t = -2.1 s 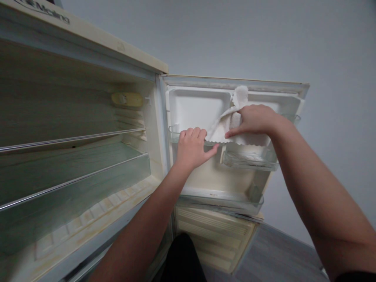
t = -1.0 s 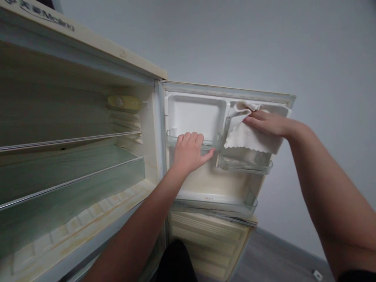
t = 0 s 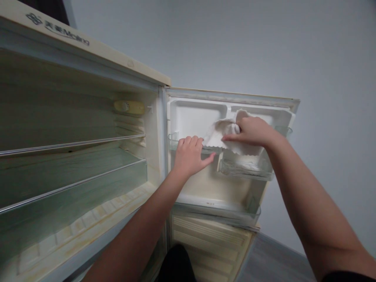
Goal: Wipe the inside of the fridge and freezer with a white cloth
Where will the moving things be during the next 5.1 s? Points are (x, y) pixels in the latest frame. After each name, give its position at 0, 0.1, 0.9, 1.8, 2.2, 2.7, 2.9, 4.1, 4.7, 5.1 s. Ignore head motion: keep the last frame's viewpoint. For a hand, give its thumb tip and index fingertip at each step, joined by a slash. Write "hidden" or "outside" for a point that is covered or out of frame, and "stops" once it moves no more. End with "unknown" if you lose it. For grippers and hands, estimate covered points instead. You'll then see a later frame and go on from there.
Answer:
white cloth: (230, 133) (227, 133) (249, 134) (248, 130) (246, 130) (246, 130) (246, 130) (262, 130) (226, 159) (224, 158)
left hand: (213, 153)/(203, 145) (211, 153)/(201, 146) (207, 152)/(198, 149) (205, 152)/(196, 149) (203, 152)/(194, 149) (203, 152)/(194, 149) (203, 152)/(194, 149) (213, 154)/(204, 149) stops
right hand: (223, 137)/(237, 135) (222, 137)/(234, 134) (246, 139)/(254, 124) (247, 139)/(251, 125) (245, 140)/(249, 124) (246, 139)/(250, 127) (245, 139)/(250, 128) (262, 137)/(261, 125) (231, 160)/(227, 155) (228, 160)/(224, 153)

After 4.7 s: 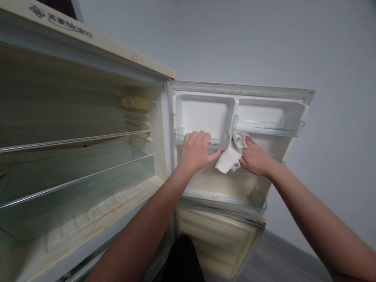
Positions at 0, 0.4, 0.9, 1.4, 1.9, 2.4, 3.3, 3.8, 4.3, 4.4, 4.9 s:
white cloth: (231, 154) (229, 153) (252, 149) (242, 151) (230, 152) (230, 156) (252, 164) (229, 157) (261, 159) (245, 171) (242, 167)
left hand: (220, 149)/(209, 143) (217, 148)/(207, 143) (216, 148)/(206, 143) (216, 147)/(206, 143) (217, 147)/(206, 143) (212, 148)/(203, 143) (210, 147)/(201, 143) (211, 146)/(202, 143) (213, 146)/(204, 142) (214, 147)/(205, 142) (217, 147)/(207, 142)
right hand: (237, 155)/(232, 150) (233, 155)/(229, 148) (256, 157)/(259, 156) (247, 147)/(252, 146) (230, 154)/(229, 153) (232, 159)/(236, 162) (261, 166)/(252, 167) (243, 163)/(237, 165) (268, 158)/(257, 157) (253, 175)/(242, 160) (231, 182)/(222, 167)

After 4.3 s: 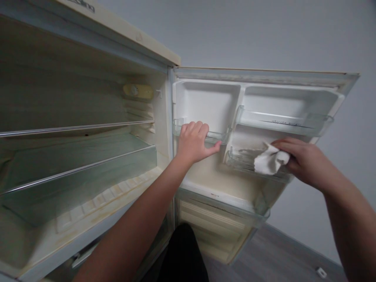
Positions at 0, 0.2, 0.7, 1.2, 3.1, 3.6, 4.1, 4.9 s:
white cloth: (270, 160) (251, 173) (248, 166) (285, 188) (184, 184) (187, 187) (192, 189) (201, 192)
left hand: (217, 142)/(207, 136) (218, 142)/(208, 136) (221, 143)/(210, 137) (226, 144)/(215, 138) (181, 181)/(174, 167) (179, 184)/(175, 168) stops
right hand: (279, 159)/(267, 157) (259, 178)/(248, 161) (233, 181)/(225, 164) (253, 177)/(240, 165) (184, 188)/(186, 188) (186, 189)/(185, 192) unknown

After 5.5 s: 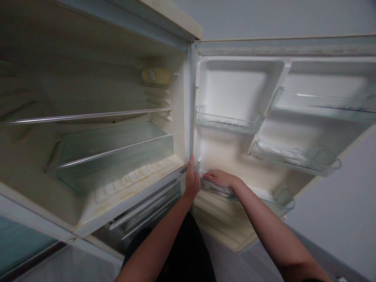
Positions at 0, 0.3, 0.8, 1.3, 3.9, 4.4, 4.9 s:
white cloth: (213, 184) (214, 185) (214, 186) (215, 185) hidden hidden (291, 213)
left hand: (196, 172)/(192, 156) (196, 173)/(192, 157) (196, 174)/(192, 157) (198, 172)/(192, 158) (201, 158)/(192, 144) (198, 159)/(192, 145) (198, 160)/(192, 146)

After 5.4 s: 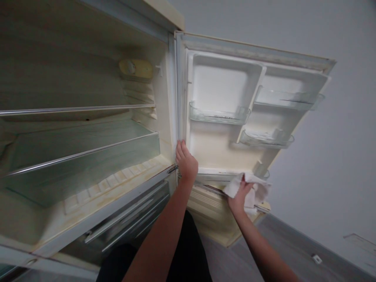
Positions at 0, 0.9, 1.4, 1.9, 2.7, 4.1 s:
white cloth: (249, 191) (221, 182) (258, 178) (237, 180) (189, 186) (202, 148)
left hand: (189, 154)/(183, 141) (191, 142)/(185, 125) (191, 141)/(184, 124) (191, 142)/(184, 125) (190, 145)/(185, 128) (189, 140)/(183, 124)
right hand: (226, 187)/(233, 176) (201, 179)/(202, 177) (256, 182)/(258, 175) unknown

